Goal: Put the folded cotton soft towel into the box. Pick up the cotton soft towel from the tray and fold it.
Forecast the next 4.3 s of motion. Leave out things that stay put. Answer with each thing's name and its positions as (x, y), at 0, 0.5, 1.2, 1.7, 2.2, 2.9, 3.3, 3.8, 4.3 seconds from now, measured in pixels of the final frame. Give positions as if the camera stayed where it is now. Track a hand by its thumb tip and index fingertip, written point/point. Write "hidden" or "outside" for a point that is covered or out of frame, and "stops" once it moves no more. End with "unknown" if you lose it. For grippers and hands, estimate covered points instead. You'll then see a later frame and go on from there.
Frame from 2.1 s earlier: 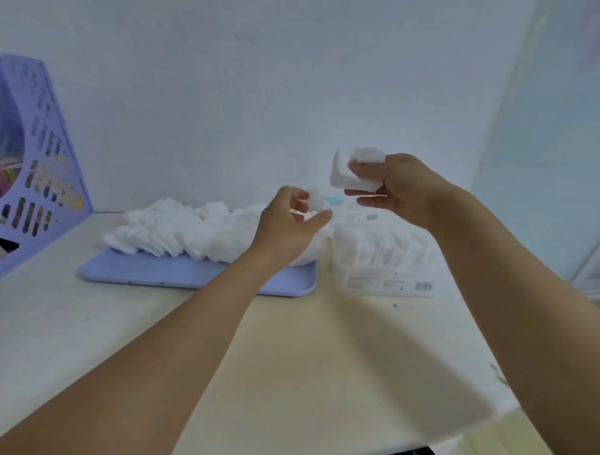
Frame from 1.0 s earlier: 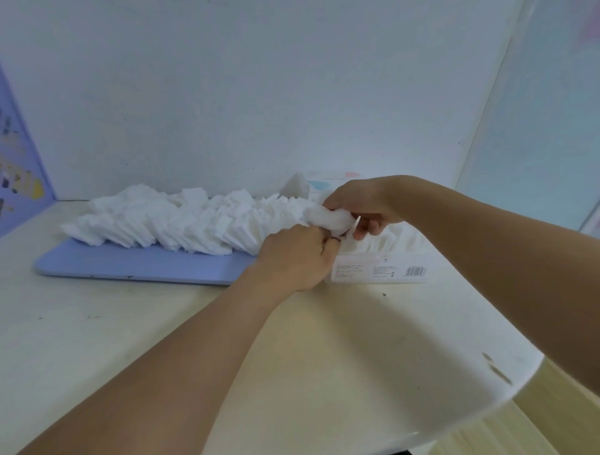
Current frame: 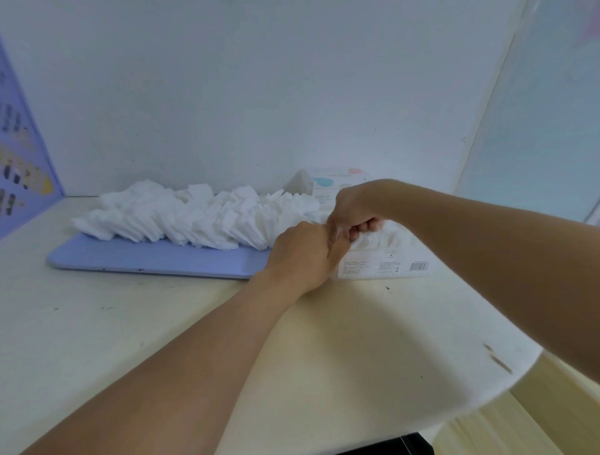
stack of white cotton towels: (347, 233) (340, 228) (329, 222) hidden hidden hidden hidden hidden hidden
stack of white cotton towels: hidden hidden hidden (285, 231) (276, 235) (247, 227) (245, 211) (173, 194) (175, 200)
left hand: (345, 228)/(328, 251) (332, 228)/(324, 251) (335, 228)/(322, 250) (235, 221)/(234, 217) (236, 234)/(233, 218) (237, 202)/(261, 211) (251, 193)/(269, 216) (184, 181)/(176, 186) (187, 190)/(181, 194)
right hand: (344, 233)/(348, 244) (313, 210)/(302, 204) (331, 236)/(310, 208) (259, 198)/(290, 207) (244, 218)/(281, 213) (244, 211)/(235, 183) (251, 165)/(230, 177) (230, 240)/(250, 222) (244, 216)/(250, 212)

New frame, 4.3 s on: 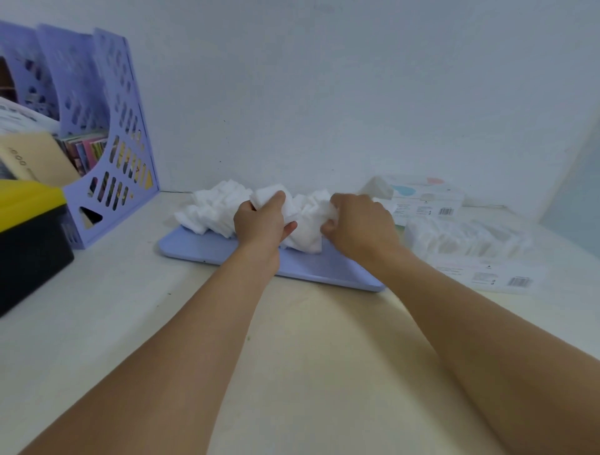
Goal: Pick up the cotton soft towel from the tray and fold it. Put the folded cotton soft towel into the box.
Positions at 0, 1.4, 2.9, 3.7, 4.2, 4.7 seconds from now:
stack of white cotton towels: (272, 202) (369, 223) (365, 225) (363, 226) (393, 232) (515, 240)
left hand: (281, 192)/(275, 196) (355, 210)/(372, 219) (364, 190)/(385, 208) (381, 257)/(344, 183) (394, 256)/(383, 188) (457, 277)/(449, 260)
right hand: (331, 221)/(338, 217) (380, 213)/(376, 205) (344, 253)/(347, 198) (341, 237)/(346, 230) (377, 249)/(372, 245) (496, 235)/(502, 239)

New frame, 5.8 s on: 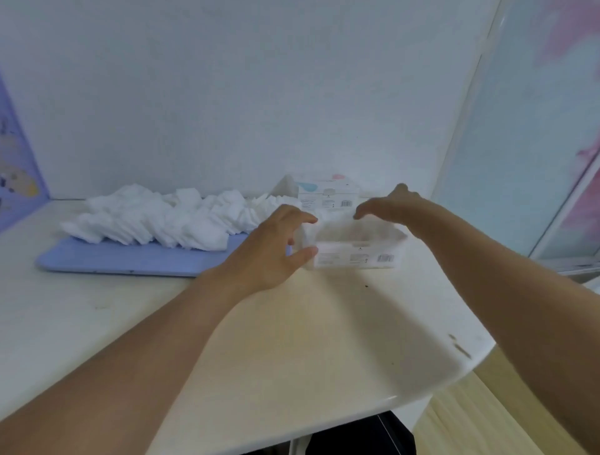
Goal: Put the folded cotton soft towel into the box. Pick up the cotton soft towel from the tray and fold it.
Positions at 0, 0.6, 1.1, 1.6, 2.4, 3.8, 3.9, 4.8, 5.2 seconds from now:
stack of white cotton towels: (204, 235) (176, 226) (177, 226) (196, 208) (227, 244) (219, 232) (218, 232) stops
left hand: (317, 247)/(319, 222) (142, 238)/(148, 207) (154, 244)/(151, 210) (164, 236)/(150, 204) (236, 253)/(244, 233) (211, 224)/(233, 216) (205, 220)/(233, 217) (212, 238)/(224, 208) (214, 239)/(228, 210)
right hand: (349, 216)/(387, 199) (166, 245)/(195, 232) (189, 233)/(204, 229) (210, 210)/(222, 222) (221, 220)/(221, 223) (217, 222)/(210, 222) (216, 223)/(212, 223) (220, 213)/(223, 225) (223, 224)/(229, 225)

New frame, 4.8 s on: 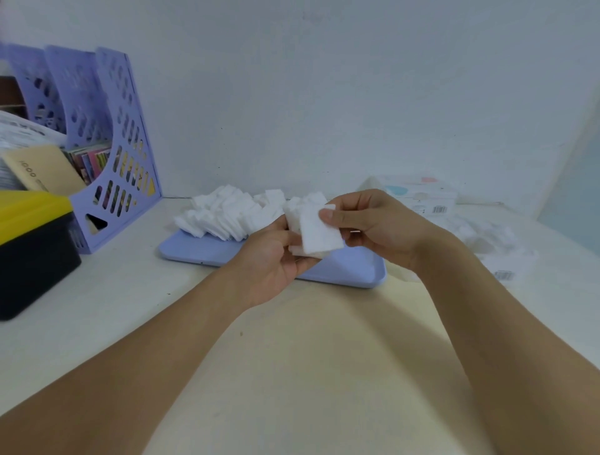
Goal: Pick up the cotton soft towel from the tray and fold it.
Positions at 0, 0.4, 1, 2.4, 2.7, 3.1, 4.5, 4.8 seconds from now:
stack of white cotton towels: (315, 228) (312, 228) (310, 226) (312, 234) (302, 224) (201, 203) (286, 215) (290, 219)
left hand: (309, 239)/(321, 209) (311, 240)/(324, 212) (309, 232)/(324, 210) (312, 221)/(324, 218) (297, 216)/(306, 211) (207, 203)/(206, 209) (279, 223)/(289, 216) (277, 224)/(290, 219)
right hand: (322, 214)/(321, 227) (321, 225)/(326, 226) (318, 223)/(324, 218) (315, 223)/(313, 218) (314, 207)/(309, 207) (243, 243)/(266, 236) (292, 221)/(293, 223) (296, 226)/(298, 227)

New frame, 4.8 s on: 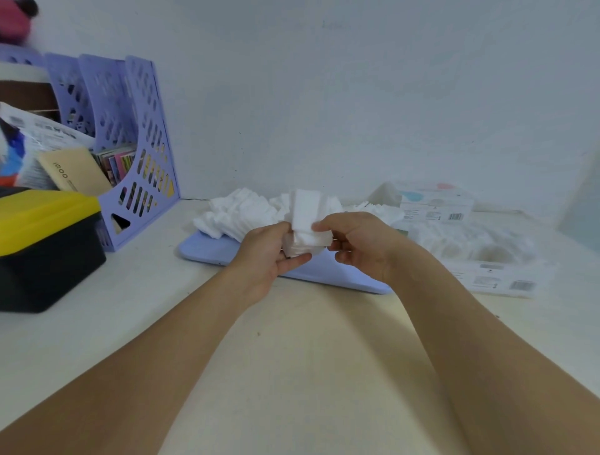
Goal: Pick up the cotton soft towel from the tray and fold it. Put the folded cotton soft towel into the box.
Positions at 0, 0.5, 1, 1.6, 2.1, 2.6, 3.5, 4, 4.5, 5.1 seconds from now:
stack of white cotton towels: (307, 223) (310, 225) (312, 223) (315, 228) (316, 231) (315, 233) (314, 234) (448, 195) (487, 257) hidden
left hand: (294, 228)/(306, 223) (295, 222)/(308, 225) (298, 228)/(313, 225) (313, 247)/(324, 239) (308, 235)/(322, 227) (309, 218)/(323, 222) (315, 231)/(304, 208) (413, 198)/(406, 173) (453, 266)/(451, 260) (457, 263)/(447, 264)
right hand: (313, 230)/(315, 231) (314, 231)/(318, 232) (316, 232)/(316, 231) (317, 233)/(308, 213) (317, 227)/(321, 217) (313, 227)/(323, 205) (313, 234)/(310, 225) (447, 181)/(450, 197) (475, 249)/(515, 241) (446, 261)/(485, 217)

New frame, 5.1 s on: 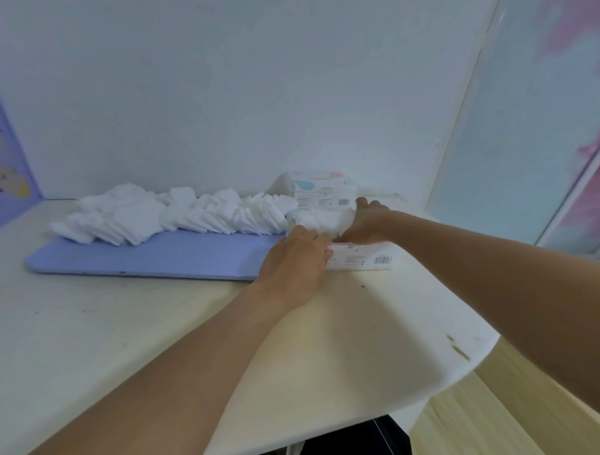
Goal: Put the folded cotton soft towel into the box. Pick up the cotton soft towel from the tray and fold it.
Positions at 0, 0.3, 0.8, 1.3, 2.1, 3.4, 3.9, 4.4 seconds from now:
stack of white cotton towels: (108, 226) (108, 226) (108, 226) (80, 237) (171, 210) (232, 216) (236, 225) (243, 219)
left hand: (329, 245)/(324, 246) (247, 195)/(251, 197) (50, 256)/(30, 225) (56, 260)/(35, 256) (160, 212)/(155, 212) (194, 225)/(175, 218) (225, 218)/(234, 222) (231, 230)/(238, 221)
right hand: (328, 243)/(360, 201) (265, 185)/(280, 176) (84, 243)/(138, 212) (88, 247)/(112, 241) (177, 223)/(201, 218) (249, 204)/(242, 205) (249, 211)/(239, 203) (253, 202)/(258, 205)

